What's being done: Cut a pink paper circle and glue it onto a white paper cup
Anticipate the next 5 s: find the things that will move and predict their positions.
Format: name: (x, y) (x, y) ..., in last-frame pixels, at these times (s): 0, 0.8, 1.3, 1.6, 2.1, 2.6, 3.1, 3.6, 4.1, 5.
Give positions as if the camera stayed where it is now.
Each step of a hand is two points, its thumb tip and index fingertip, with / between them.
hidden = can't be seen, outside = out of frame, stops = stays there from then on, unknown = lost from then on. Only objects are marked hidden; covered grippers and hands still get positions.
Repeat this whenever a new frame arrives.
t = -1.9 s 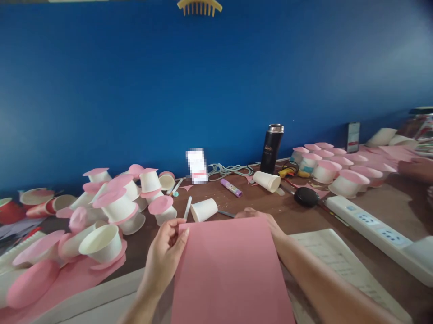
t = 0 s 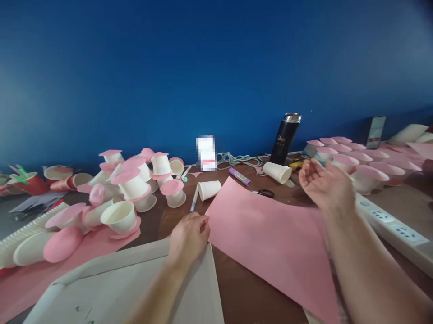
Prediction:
pink paper sheet: (274, 241) (265, 236) stops
white paper cup: (210, 190) (210, 190) (212, 175) (214, 177) (213, 181) (213, 188) (202, 191) stops
white marker pen: (195, 198) (195, 198) (195, 198) (195, 198) (195, 198) (195, 198) (195, 198) (195, 198) (186, 204) (170, 203)
left hand: (204, 223)/(211, 222) (195, 198)/(195, 196) (205, 187)/(209, 191) (208, 189)/(210, 188) (209, 190)/(211, 194) (207, 180)/(208, 187) (194, 192)/(195, 194) (191, 204)/(190, 204) (186, 211)/(187, 212) (188, 214)/(185, 214)
right hand: (327, 163)/(318, 159) (220, 249)/(210, 228) (223, 249)/(213, 228) (222, 249)/(212, 228) (223, 249)/(213, 228) (222, 249)/(212, 229) (221, 255)/(209, 231) (222, 261)/(206, 236) (219, 264)/(202, 237) unknown

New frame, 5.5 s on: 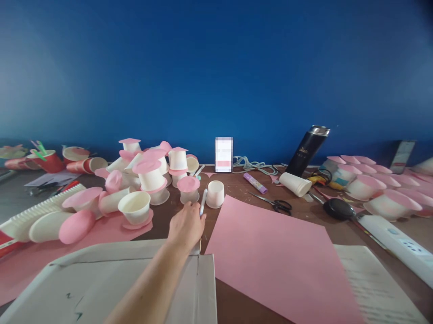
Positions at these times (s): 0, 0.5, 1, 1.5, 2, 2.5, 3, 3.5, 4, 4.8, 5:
pink paper sheet: (274, 252) (274, 252) (274, 252) (274, 252) (274, 252) (272, 248) (265, 227) (271, 226) stops
white paper cup: (215, 193) (215, 193) (215, 193) (215, 193) (217, 194) (241, 172) (251, 197) (241, 215) (227, 212) (228, 234) (229, 235)
white marker pen: (203, 203) (202, 205) (209, 191) (248, 188) (226, 187) (265, 166) (276, 194) (263, 207) (279, 207) (274, 209) (273, 209)
small lavender marker cap: hidden hidden (203, 208) (231, 200) (241, 192) (252, 184) (264, 175) (248, 189) (256, 194) (248, 210) (248, 211)
left hand: (204, 215)/(200, 213) (197, 216)/(196, 215) (204, 208)/(202, 209) (217, 212)/(216, 216) (217, 226)/(218, 226) (237, 269)/(243, 232) (240, 235)/(236, 218) (245, 235)/(232, 200) (236, 226)/(224, 208) (226, 251)/(224, 225) (227, 253)/(224, 226)

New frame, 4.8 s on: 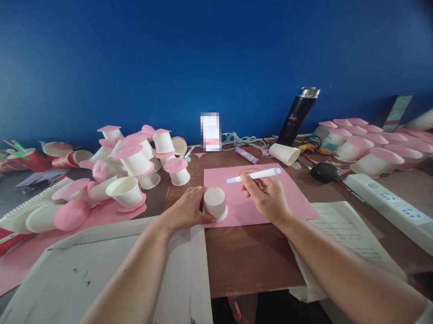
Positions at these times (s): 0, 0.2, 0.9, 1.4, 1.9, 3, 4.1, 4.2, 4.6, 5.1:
white marker pen: (254, 176) (254, 176) (256, 171) (244, 180) (243, 185) (265, 168) (255, 216) (249, 220) (238, 230) (232, 235)
small lavender marker cap: (231, 180) (231, 181) (231, 181) (220, 191) (217, 195) hidden hidden hidden hidden hidden
left hand: (215, 219)/(213, 197) (215, 220)/(213, 199) (207, 187)/(208, 175) (218, 196)/(219, 193) (220, 197)/(218, 202) (215, 202)/(216, 182) (223, 211)/(223, 193) stops
right hand: (243, 176)/(238, 180) (243, 176)/(238, 180) (251, 170)/(239, 173) (243, 177)/(228, 178) (236, 186)/(222, 185) (252, 166)/(243, 165) (243, 226)/(233, 231) (239, 231)/(229, 233) (232, 240)/(221, 237) (225, 239)/(219, 238)

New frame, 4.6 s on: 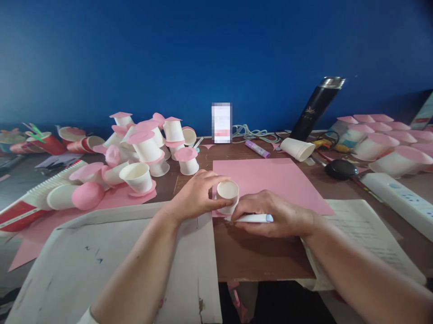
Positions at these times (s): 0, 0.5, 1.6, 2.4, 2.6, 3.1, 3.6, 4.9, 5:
white marker pen: (251, 219) (243, 224) (250, 218) (258, 206) (259, 203) (262, 192) (260, 188) (246, 175) (242, 174)
right hand: (244, 228)/(233, 225) (237, 227)/(230, 226) (242, 223)/(236, 223) (251, 214)/(246, 213) (253, 211)/(248, 209) (256, 200)/(251, 199) (253, 196)/(249, 194) (232, 186)/(234, 184) (229, 185)/(232, 184)

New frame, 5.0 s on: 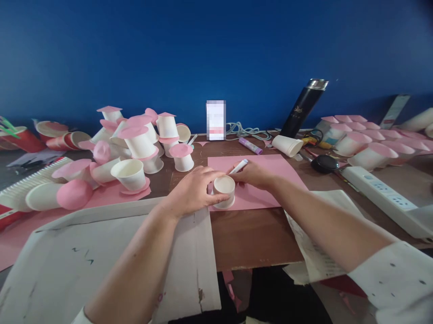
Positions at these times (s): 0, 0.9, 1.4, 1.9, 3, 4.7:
white paper cup: (224, 191) (223, 191) (224, 191) (223, 191) (223, 190) (208, 144)
white marker pen: (237, 168) (214, 166) (206, 164) hidden (228, 224) (267, 164)
left hand: (230, 195)/(230, 177) (231, 194)/(229, 175) (229, 194)/(229, 175) (229, 194)/(229, 176) (230, 196)/(229, 176) (206, 154)/(193, 141)
right hand: (226, 180)/(227, 179) (214, 181)/(219, 173) (209, 185)/(209, 180) (206, 187)/(205, 183) (221, 222)/(213, 214) (259, 161)/(255, 156)

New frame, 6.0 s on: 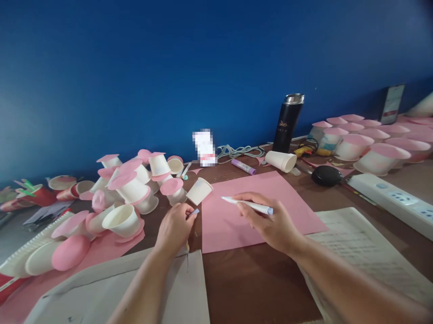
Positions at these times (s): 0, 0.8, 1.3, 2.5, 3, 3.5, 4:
white paper cup: (200, 192) (200, 192) (200, 192) (200, 192) (200, 192) (200, 192) (202, 201)
white marker pen: (248, 204) (241, 212) (238, 210) (160, 194) (162, 201) (164, 210) (164, 210)
small lavender marker cap: (195, 213) (211, 215) (218, 218) (162, 207) (164, 213) (166, 220) (166, 220)
purple glue stick: (244, 167) (244, 167) (244, 167) (244, 167) (244, 167) (240, 164) (245, 153)
left hand: (193, 212)/(193, 215) (210, 217)/(214, 212) (216, 222)/(220, 217) (164, 207)/(159, 201) (198, 205)/(196, 194) (205, 204)/(208, 195) (214, 206)/(200, 187)
right hand: (240, 205)/(234, 201) (232, 211)/(226, 213) (229, 209)/(224, 215) (239, 199)/(234, 201) (245, 193)/(239, 194) (239, 169)/(248, 166) (244, 158)/(247, 168)

